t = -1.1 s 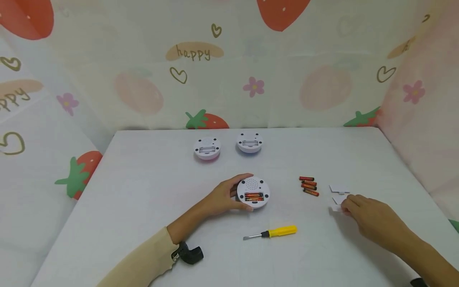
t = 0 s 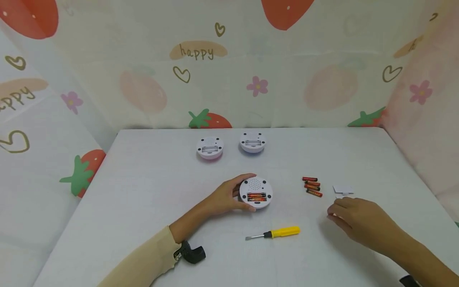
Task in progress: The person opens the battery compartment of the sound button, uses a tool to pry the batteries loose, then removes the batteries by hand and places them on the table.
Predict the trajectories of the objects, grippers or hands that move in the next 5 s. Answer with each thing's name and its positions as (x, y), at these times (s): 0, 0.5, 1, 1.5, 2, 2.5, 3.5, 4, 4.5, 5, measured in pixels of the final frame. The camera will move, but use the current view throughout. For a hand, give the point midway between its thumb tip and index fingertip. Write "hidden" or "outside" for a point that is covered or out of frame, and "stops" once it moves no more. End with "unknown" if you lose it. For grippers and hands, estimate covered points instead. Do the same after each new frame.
yellow-handled screwdriver: (276, 233) (276, 233) (274, 233) (275, 211) (282, 191) (286, 180) (285, 188) stops
right hand: (315, 213) (281, 227) (273, 230) (274, 213) (278, 190) (279, 182) (278, 187) stops

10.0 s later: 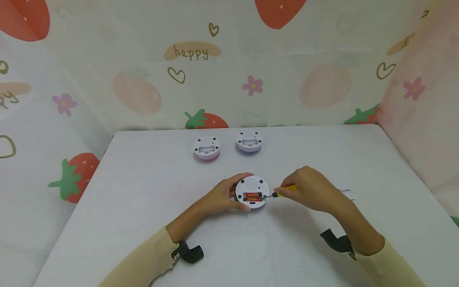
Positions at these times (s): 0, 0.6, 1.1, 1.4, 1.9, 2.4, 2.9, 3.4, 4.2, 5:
yellow-handled screwdriver: (282, 192) (282, 192) (279, 193) (274, 191) (273, 191) (271, 191) (276, 190) (281, 191) (274, 225) (272, 236)
right hand: (272, 191) (271, 191) (268, 193) (265, 193) (254, 188) (264, 189) (265, 188) (272, 189) (265, 220) (268, 232)

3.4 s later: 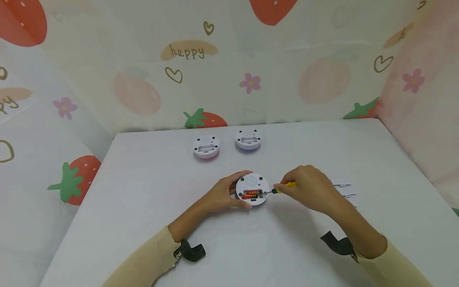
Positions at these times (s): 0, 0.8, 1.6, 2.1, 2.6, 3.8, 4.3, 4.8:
yellow-handled screwdriver: (281, 188) (275, 222) (273, 233) stops
orange and black battery: (253, 192) (253, 192) (253, 192) (253, 192) (253, 192) (257, 191) (277, 190) (295, 191)
right hand: (272, 186) (265, 217) (269, 230) (266, 230) (260, 197) (260, 189) (278, 189) (296, 191)

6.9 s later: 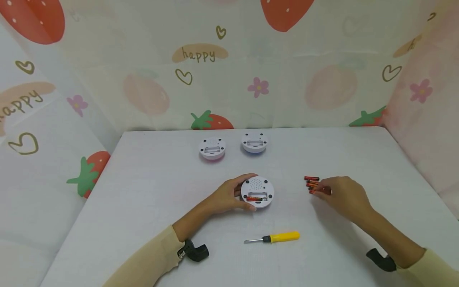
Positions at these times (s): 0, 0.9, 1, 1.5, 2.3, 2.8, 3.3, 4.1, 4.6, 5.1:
white round sound button: (257, 193) (257, 192) (257, 192) (251, 190) (249, 189) (254, 192) stops
orange and black battery: (255, 199) (255, 199) (255, 199) (253, 199) hidden hidden (285, 195) (314, 198) (320, 200) (320, 200)
right hand: (307, 192) (262, 196) (259, 195) (247, 196) (245, 195) (256, 192) (280, 194) (308, 194) (313, 196) (319, 200)

